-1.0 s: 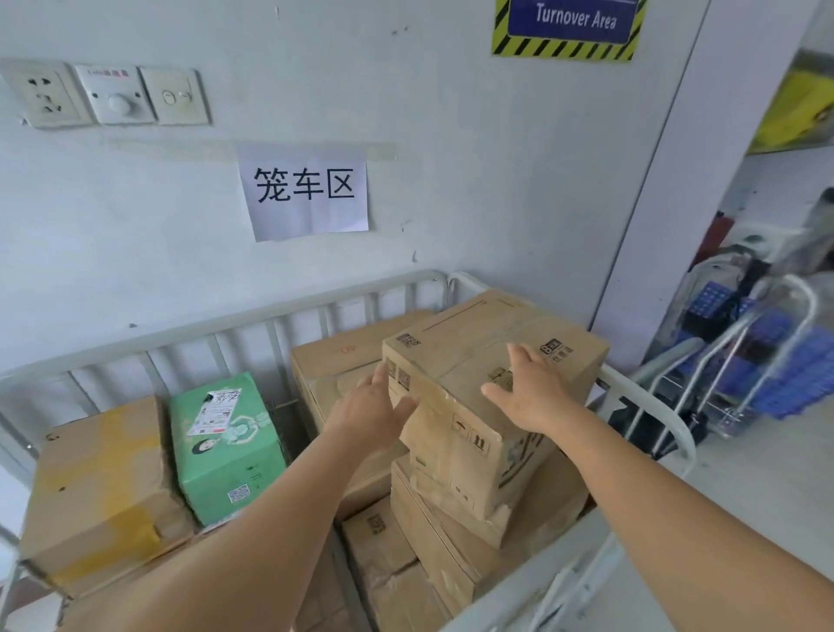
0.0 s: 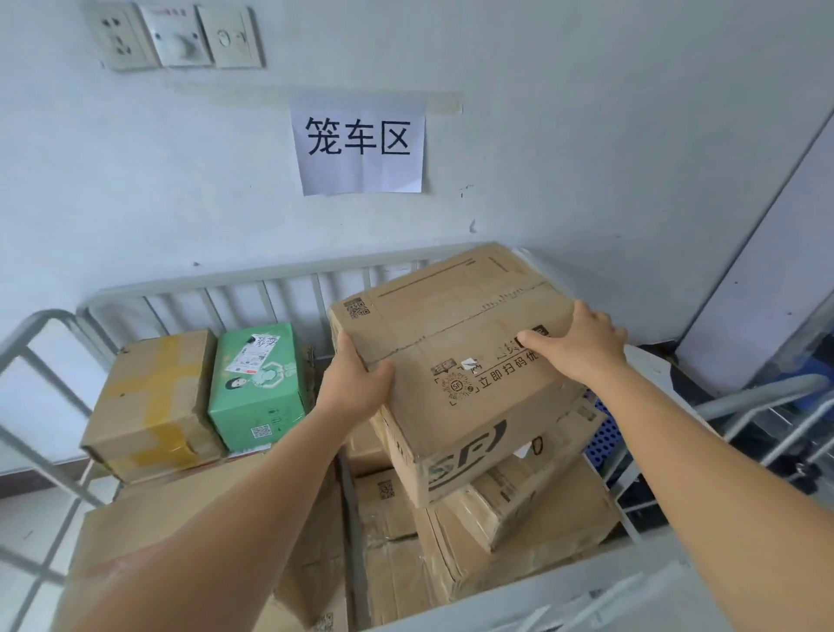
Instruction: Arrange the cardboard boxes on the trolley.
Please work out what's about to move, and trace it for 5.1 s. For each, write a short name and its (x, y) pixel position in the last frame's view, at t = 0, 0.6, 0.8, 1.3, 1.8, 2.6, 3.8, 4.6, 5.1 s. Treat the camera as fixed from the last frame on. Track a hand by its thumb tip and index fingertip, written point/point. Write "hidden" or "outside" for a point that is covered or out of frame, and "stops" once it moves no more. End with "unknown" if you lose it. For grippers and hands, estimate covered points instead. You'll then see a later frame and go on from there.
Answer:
brown SF cardboard box with black print: (459, 358) (287, 439) (270, 449) (238, 458) (250, 449) (313, 464) (292, 524) (272, 546) (274, 552)
left hand: (386, 362)/(368, 331) (220, 482)/(171, 453) (213, 502)/(151, 483) (186, 518)/(145, 504) (195, 502)/(147, 438) (266, 504)/(237, 477) (253, 577)/(229, 537) (216, 605)/(214, 534) (255, 618)/(265, 540)
right hand: (519, 332)/(577, 305) (350, 387)/(398, 333) (324, 387)/(362, 333) (296, 409)/(327, 353) (286, 426)/(363, 394) (348, 448)/(377, 420) (322, 536)/(358, 480) (319, 561)/(338, 523) (333, 550)/(339, 515)

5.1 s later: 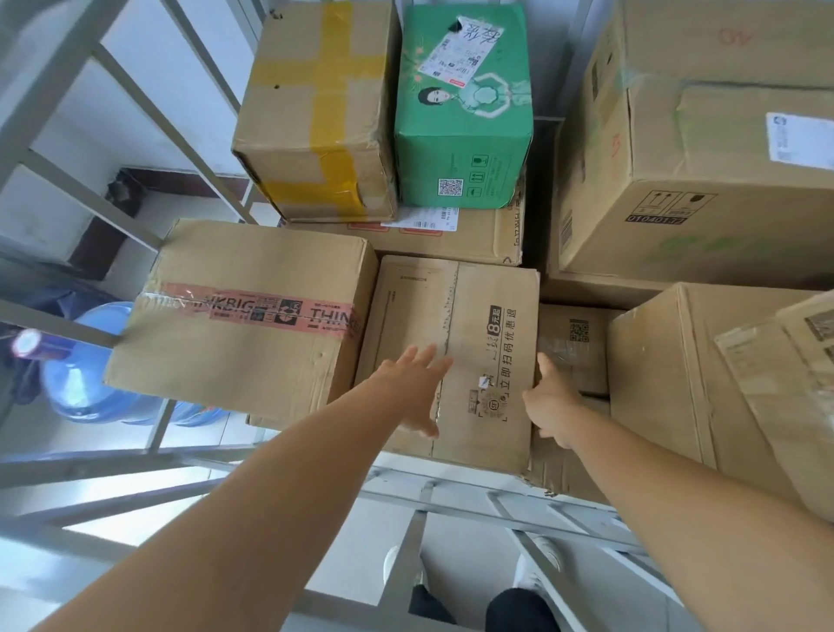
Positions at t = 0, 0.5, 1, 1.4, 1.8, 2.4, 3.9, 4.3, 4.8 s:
flat cardboard box with white label and red handwriting: (791, 391) (791, 391) (791, 391) (791, 391) (791, 391) outside (551, 331) (458, 333) (458, 329)
left hand: (436, 433)/(450, 348) (351, 361)/(344, 285) (374, 365)/(362, 286) (530, 373)/(527, 273) outside outside (528, 411)/(438, 328) (424, 414)/(350, 375) (407, 401)/(341, 317)
right hand: (528, 390)/(537, 349) (475, 403)/(506, 328) (463, 384)/(497, 317) (567, 384)/(633, 314) outside outside (743, 345)/(785, 260) (575, 314)/(597, 233) (485, 356)/(545, 274)

